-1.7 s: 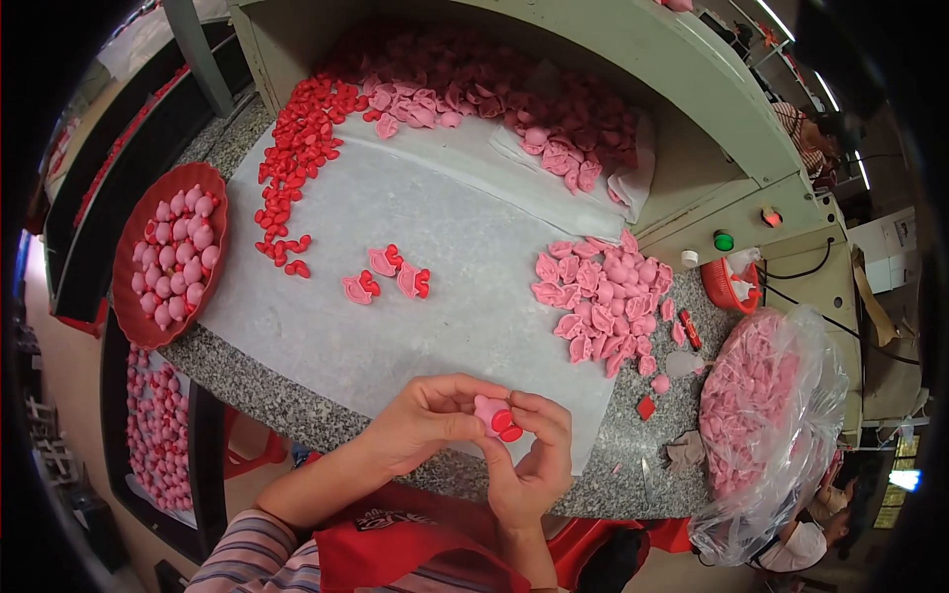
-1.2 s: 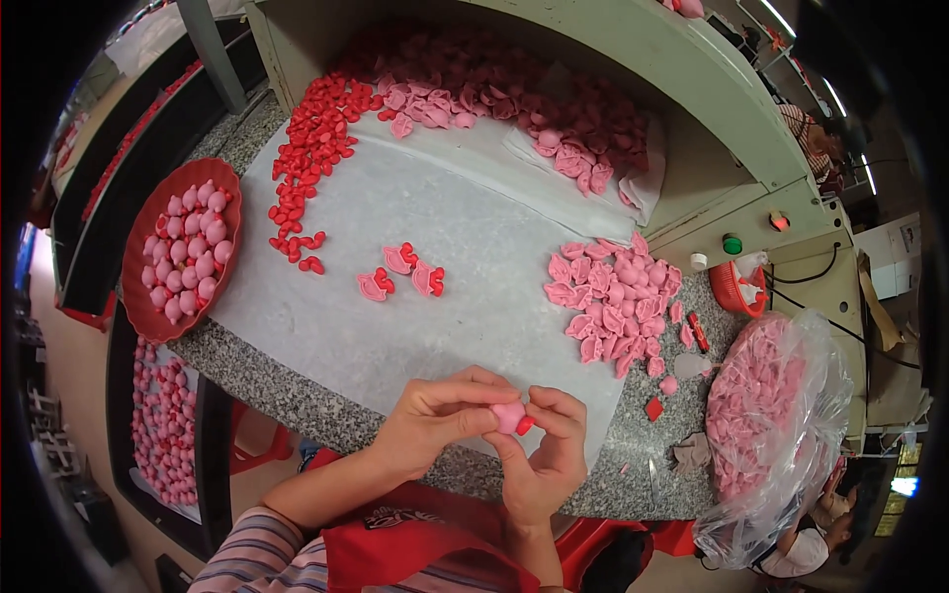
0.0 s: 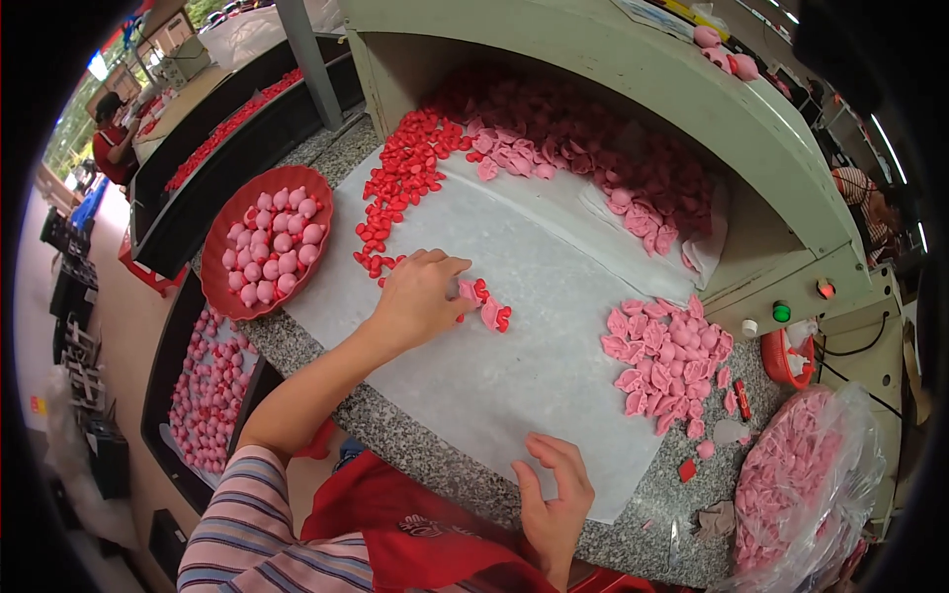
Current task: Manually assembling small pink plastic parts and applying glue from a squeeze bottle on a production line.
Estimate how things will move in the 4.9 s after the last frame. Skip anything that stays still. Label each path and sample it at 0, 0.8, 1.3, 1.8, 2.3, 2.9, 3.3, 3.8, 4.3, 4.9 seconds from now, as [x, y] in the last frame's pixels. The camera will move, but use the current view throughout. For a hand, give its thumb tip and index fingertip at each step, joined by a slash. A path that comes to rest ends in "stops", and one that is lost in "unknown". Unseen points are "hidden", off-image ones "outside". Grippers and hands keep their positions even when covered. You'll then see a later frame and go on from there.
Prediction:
pink half shell with red feet: hidden [556, 425] [553, 402] [555, 406] [551, 414] [564, 446] [566, 426] [571, 448] [562, 464] [558, 460]
translucent glue squeeze bottle: [730, 433] [731, 434] [639, 468] [610, 469] [617, 432] stops
left hand: [467, 298]/[465, 269] [530, 410]/[562, 391] [533, 388]/[567, 379] [527, 382]/[562, 385] [531, 395]/[558, 391] [544, 431]/[566, 420] [543, 414]/[569, 403] [546, 438]/[569, 427] [548, 452]/[563, 440] [548, 447]/[555, 439]
right hand: [522, 464]/[534, 444] [721, 434]/[729, 432] [631, 469]/[652, 456] [598, 471]/[620, 445] [603, 448]/[633, 435] [550, 471]/[578, 451] [600, 481]/[640, 471] [572, 466]/[592, 446] [552, 483]/[574, 460] [551, 462]/[571, 454]

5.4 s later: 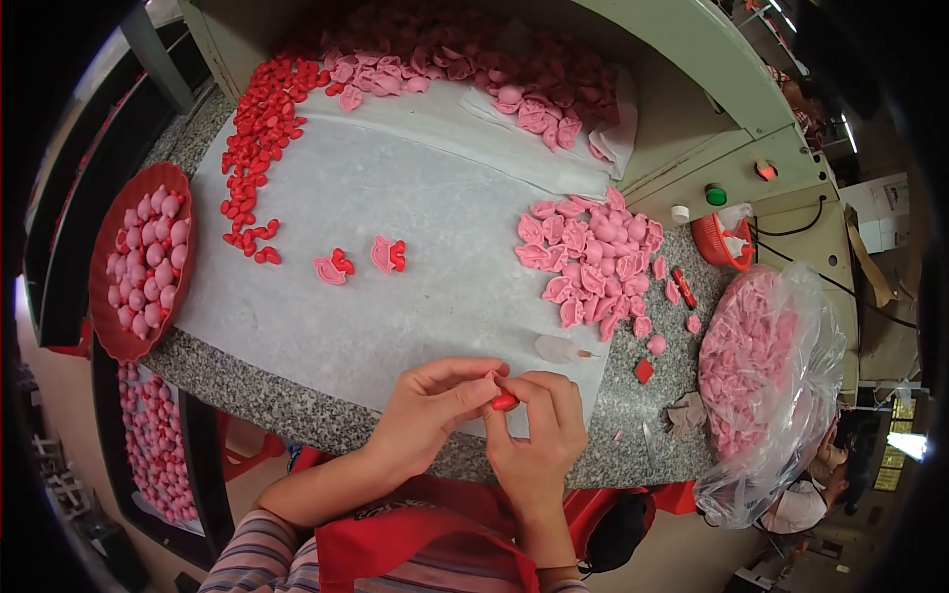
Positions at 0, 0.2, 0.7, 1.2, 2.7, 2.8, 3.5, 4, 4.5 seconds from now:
pink half shell with red feet: [498, 394] [497, 379] [482, 374] [481, 384] [483, 394] stops
translucent glue squeeze bottle: [556, 348] [556, 348] [582, 382] [538, 496] [530, 498] [531, 499] [535, 500] stops
left hand: [482, 384]/[498, 365] [472, 368]/[494, 346] [445, 365]/[486, 337] [443, 369]/[488, 346] [450, 376]/[493, 365] [452, 376]/[493, 364] [454, 377]/[498, 370] [453, 378]/[495, 369] [447, 379]/[487, 366]
right hand: [494, 398]/[513, 379] [529, 407]/[568, 377] [559, 383]/[588, 362] [511, 490]/[541, 462] [508, 488]/[528, 463] [509, 488]/[529, 463] [510, 489]/[531, 464] [515, 492]/[530, 466] [515, 484]/[540, 458]

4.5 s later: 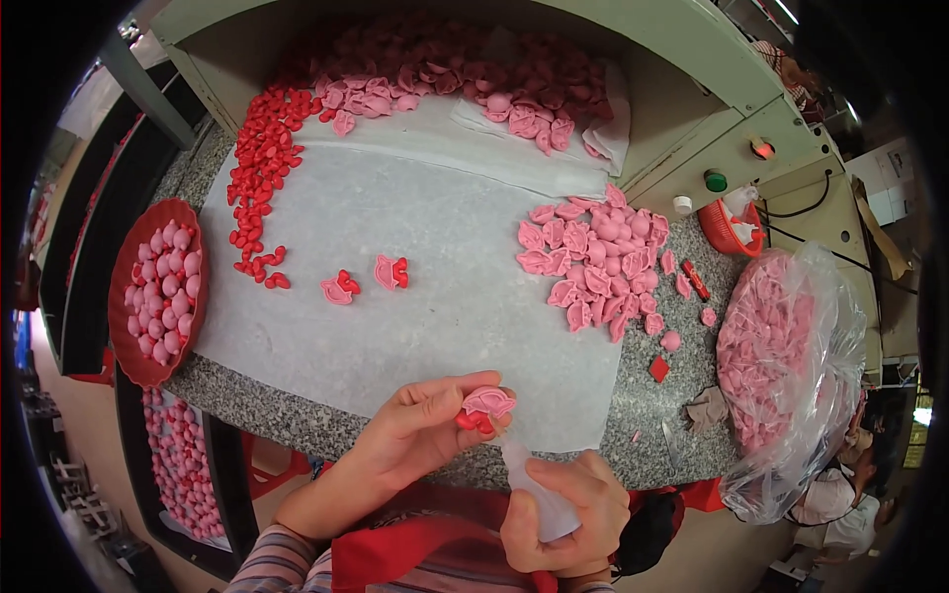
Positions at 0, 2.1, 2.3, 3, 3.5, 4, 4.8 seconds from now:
pink half shell with red feet: [486, 408] [477, 396] stops
translucent glue squeeze bottle: [543, 500] [571, 491] [569, 489] [561, 488] [548, 497] [552, 499] [541, 504]
left hand: [450, 390]/[492, 374] [440, 385]/[479, 359] stops
right hand: [522, 490]/[542, 464] [548, 476]/[572, 453] [546, 475]/[569, 453] [536, 475]/[560, 451] [531, 491]/[547, 464] [533, 496]/[549, 467] [524, 499]/[537, 472]

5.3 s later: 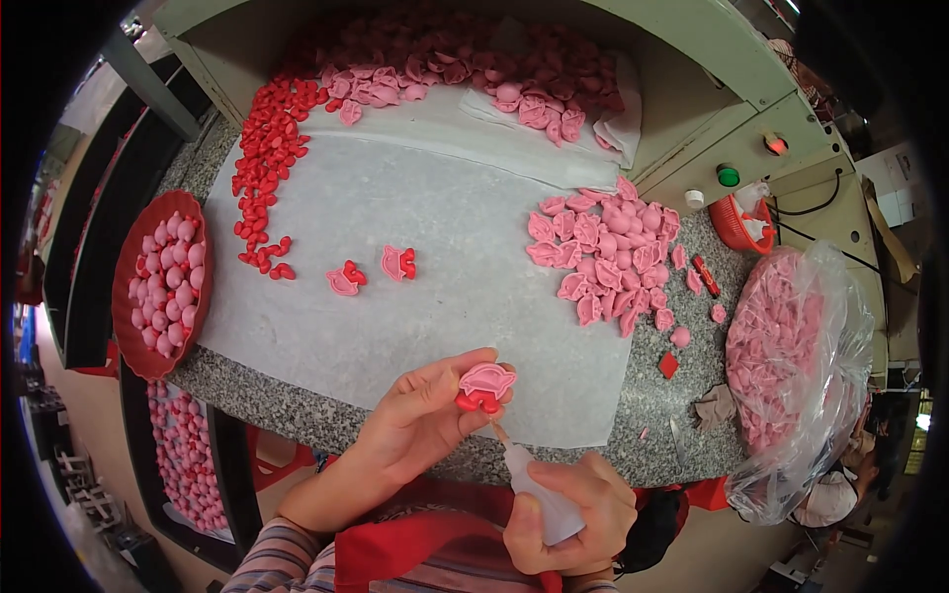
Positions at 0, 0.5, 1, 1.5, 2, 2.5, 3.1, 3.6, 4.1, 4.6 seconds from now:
pink half shell with red feet: [485, 385] [486, 387] [490, 392] [494, 395] [493, 394] [485, 380] [527, 361] [559, 370] [537, 370] [475, 360]
translucent glue squeeze bottle: [546, 501] [547, 501] [544, 508] [541, 504] [547, 506] [688, 379] [694, 388] stops
small gray rag: [715, 408] [715, 408] [715, 408] [715, 408] [715, 408] [715, 408] [710, 414] [594, 424] [692, 427] [709, 416]
left hand: [449, 376]/[487, 350] [449, 375]/[486, 352] [454, 381]/[492, 357] [458, 382]/[496, 361] [460, 380]/[497, 357] [446, 358]/[480, 343] [490, 343]/[512, 332] [541, 369]/[544, 345] [517, 366]/[528, 342] [443, 353]/[466, 334]
right hand: [530, 497]/[544, 470] [531, 496]/[545, 469] [521, 500]/[540, 475] [516, 495]/[537, 469] [526, 495]/[546, 468] [678, 380]/[690, 374] [698, 412]/[715, 405] [607, 447]/[621, 447] [699, 427]/[709, 419] [605, 353]/[619, 339]

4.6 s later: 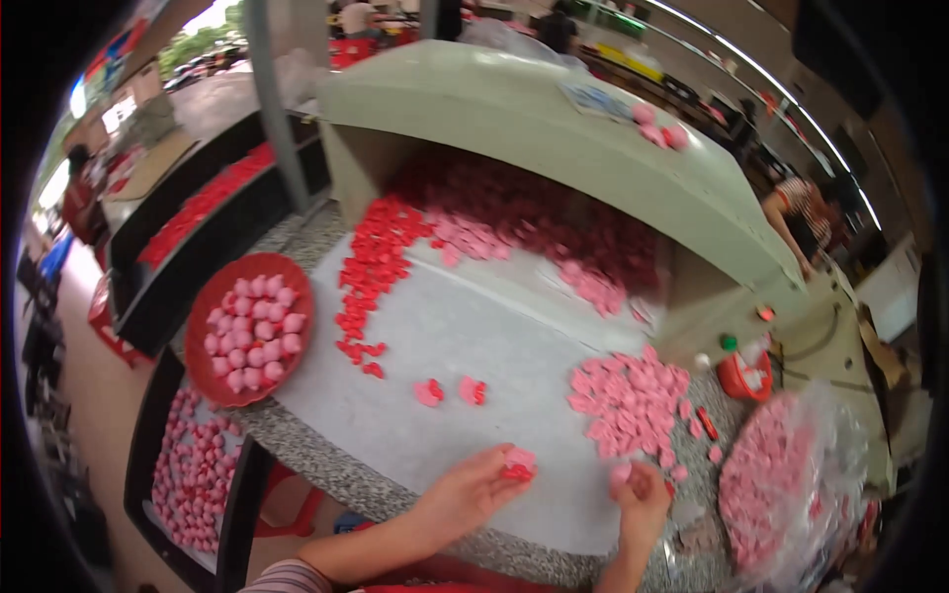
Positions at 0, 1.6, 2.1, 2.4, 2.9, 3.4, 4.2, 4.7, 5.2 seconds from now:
pink half shell with red feet: [517, 466] [526, 479] [531, 491] [521, 485] [519, 480] [525, 482] [532, 494] stops
plain pink half shell: [621, 474] [578, 480] [552, 501] [576, 500] [576, 483] [562, 490] [545, 504] [537, 506] [538, 508]
left hand: [495, 456]/[513, 446] [501, 462]/[527, 461] [506, 476]/[531, 469] [496, 469]/[520, 466] [495, 466]/[517, 461] [498, 464]/[524, 464] [509, 480]/[531, 476] [511, 492]/[531, 477] [514, 499]/[534, 483]
right hand: [614, 475]/[626, 466] [596, 482]/[568, 465] [552, 514]/[571, 485] [601, 496]/[565, 493] [568, 489]/[576, 487] [569, 505]/[572, 486] [539, 517]/[561, 493] [529, 519]/[554, 497] [532, 520]/[552, 500]

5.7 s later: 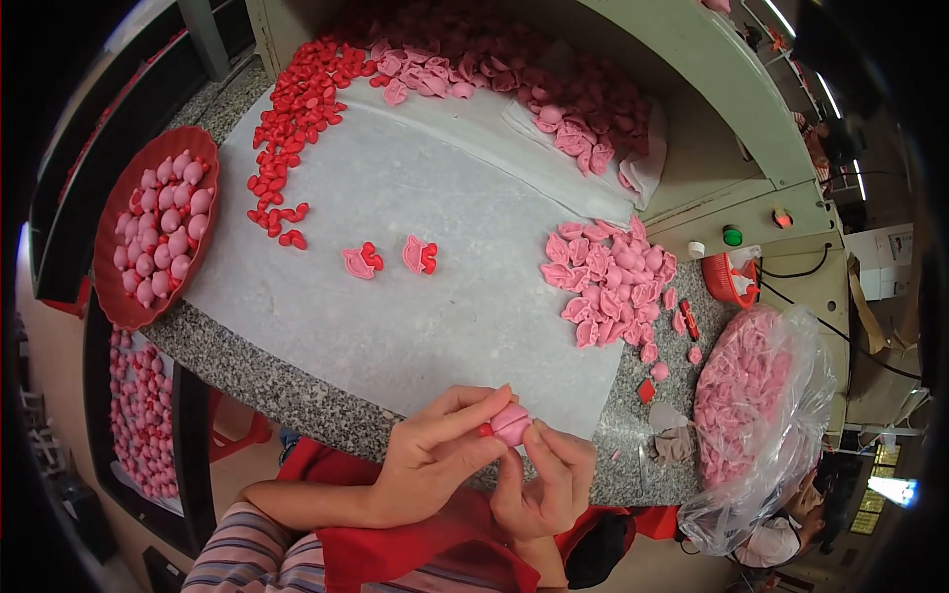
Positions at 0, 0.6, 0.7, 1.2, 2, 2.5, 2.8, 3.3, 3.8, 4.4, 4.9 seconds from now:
pink half shell with red feet: [504, 420] [508, 433] [509, 432] [504, 438] [498, 433] [487, 431] [488, 431] [489, 426] [499, 426] [484, 406] [486, 409]
plain pink half shell: [515, 428] [516, 444] [517, 443] [511, 446] [502, 441] [493, 438] [493, 438] [492, 433] [502, 435] [474, 410] [476, 412]
left hand: [491, 444]/[508, 395] [496, 459]/[509, 413] [497, 461]/[510, 414] [497, 461]/[513, 419] [485, 454]/[504, 417] [475, 447]/[501, 409] [473, 445]/[502, 411] [471, 440]/[498, 406] [489, 456]/[512, 406] [455, 401]/[494, 380] [470, 413]/[497, 384]
right hand: [508, 441]/[529, 428] [505, 452]/[526, 447] [503, 451]/[524, 449] [502, 452]/[522, 451] [494, 451]/[509, 453] [486, 455]/[517, 417] [484, 459]/[510, 426] [488, 453]/[513, 419] [517, 438]/[526, 420] [487, 438]/[532, 416] [485, 431]/[521, 415]

